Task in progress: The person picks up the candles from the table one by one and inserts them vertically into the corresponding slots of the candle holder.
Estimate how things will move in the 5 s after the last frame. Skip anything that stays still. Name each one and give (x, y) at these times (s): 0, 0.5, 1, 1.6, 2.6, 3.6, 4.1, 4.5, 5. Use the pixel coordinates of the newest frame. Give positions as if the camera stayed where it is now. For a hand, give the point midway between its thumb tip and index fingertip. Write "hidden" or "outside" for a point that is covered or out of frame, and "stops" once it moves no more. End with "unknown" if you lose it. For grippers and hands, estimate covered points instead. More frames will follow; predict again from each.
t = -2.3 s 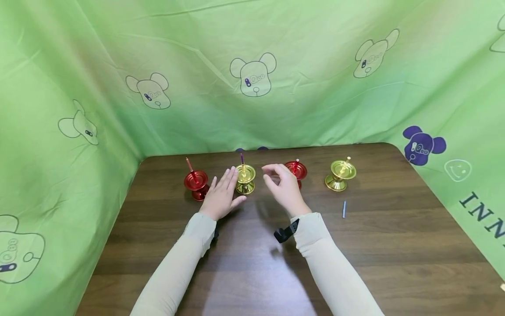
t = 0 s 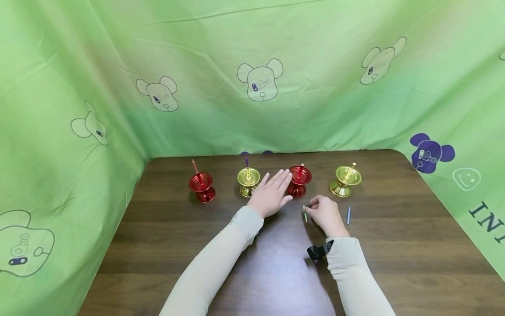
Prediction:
green candle: (305, 214) (305, 214) (308, 215) (308, 211) (307, 205) (306, 199) (311, 192) (312, 184) (315, 175)
right hand: (321, 207) (320, 210) (321, 211) (322, 210) (321, 204) (320, 192) (324, 185) (326, 178) (330, 169)

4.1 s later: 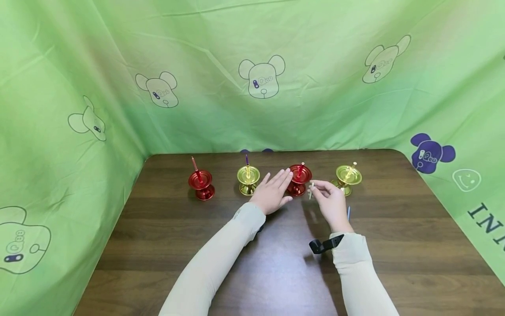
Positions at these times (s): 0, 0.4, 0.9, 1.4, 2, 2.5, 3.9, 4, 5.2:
green candle: (311, 191) (312, 183) (316, 174) (314, 165) (310, 159) (304, 158) stops
right hand: (324, 185) (326, 177) (330, 168) (329, 159) (325, 152) (320, 151) (316, 152) stops

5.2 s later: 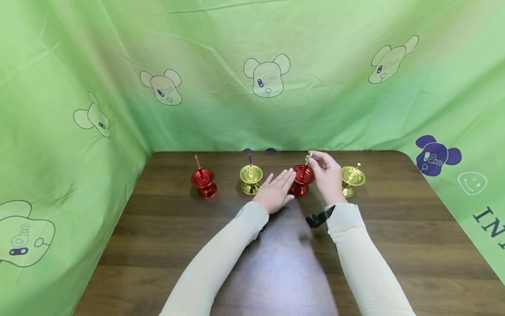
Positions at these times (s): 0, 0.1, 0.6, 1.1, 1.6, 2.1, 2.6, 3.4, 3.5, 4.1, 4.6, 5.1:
right hand: (322, 155) (322, 155) (324, 156) (322, 156) (322, 156) (322, 157) (322, 157) (325, 158) (328, 158) (346, 165) (363, 177) (373, 190)

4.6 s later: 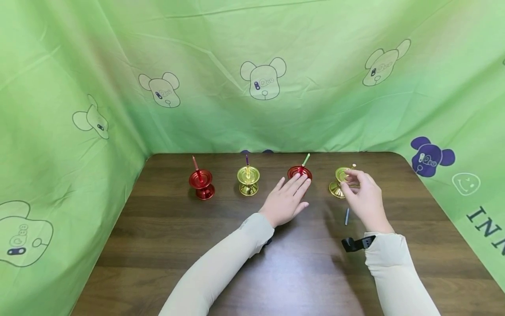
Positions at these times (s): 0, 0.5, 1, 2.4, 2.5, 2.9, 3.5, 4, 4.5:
blue candle: (346, 216) (346, 216) (346, 216) (353, 219) (355, 220) (357, 218) (359, 214) (362, 211) hidden
left hand: (322, 191) (340, 193) (347, 194) (356, 192) stops
right hand: (358, 177) (368, 190) (367, 207) (367, 215) (368, 215) (366, 214) (368, 210) (376, 198) (381, 186)

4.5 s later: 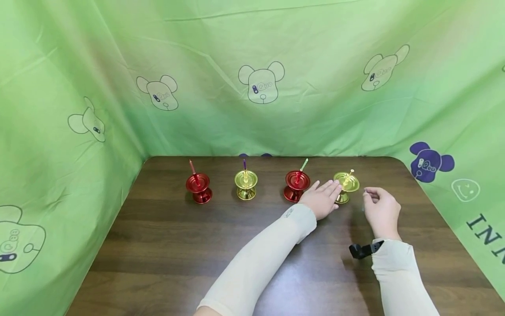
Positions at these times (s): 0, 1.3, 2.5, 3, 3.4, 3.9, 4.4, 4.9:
blue candle: hidden (366, 178) (360, 166) (359, 165) (357, 165) stops
right hand: (380, 191) (385, 165) (380, 158) (377, 158) (375, 157) (374, 156) stops

